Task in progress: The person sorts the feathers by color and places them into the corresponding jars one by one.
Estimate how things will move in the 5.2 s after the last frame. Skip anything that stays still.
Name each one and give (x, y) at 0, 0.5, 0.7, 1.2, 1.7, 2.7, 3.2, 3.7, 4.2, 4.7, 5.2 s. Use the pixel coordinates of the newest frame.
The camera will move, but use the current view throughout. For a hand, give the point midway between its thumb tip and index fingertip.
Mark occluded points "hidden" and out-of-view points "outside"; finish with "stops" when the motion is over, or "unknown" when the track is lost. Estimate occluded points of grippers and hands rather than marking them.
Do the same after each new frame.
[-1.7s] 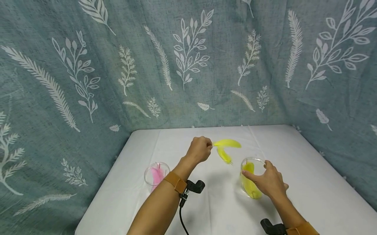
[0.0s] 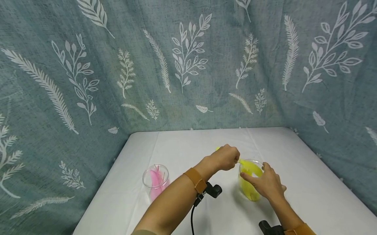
yellow feather: (219, 149) (219, 149) (219, 149) (219, 149) (219, 149) (219, 149) (219, 149) (229, 142) (232, 144) (234, 142) (233, 135)
left hand: (237, 161) (241, 164) (242, 164) (244, 161) (236, 148) (230, 160) (235, 164) (235, 169) (229, 164) (225, 159) (218, 144)

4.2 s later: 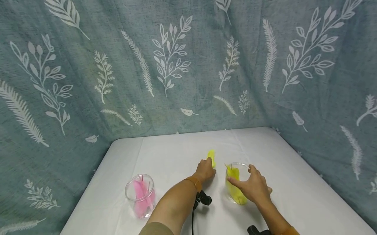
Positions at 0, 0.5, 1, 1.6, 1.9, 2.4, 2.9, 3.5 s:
yellow feather: (211, 158) (214, 156) (211, 150) (209, 141) (213, 147) (224, 173) (238, 200) (241, 195)
left hand: (216, 166) (212, 162) (204, 147) (202, 134) (207, 136) (218, 144) (230, 156) (237, 163)

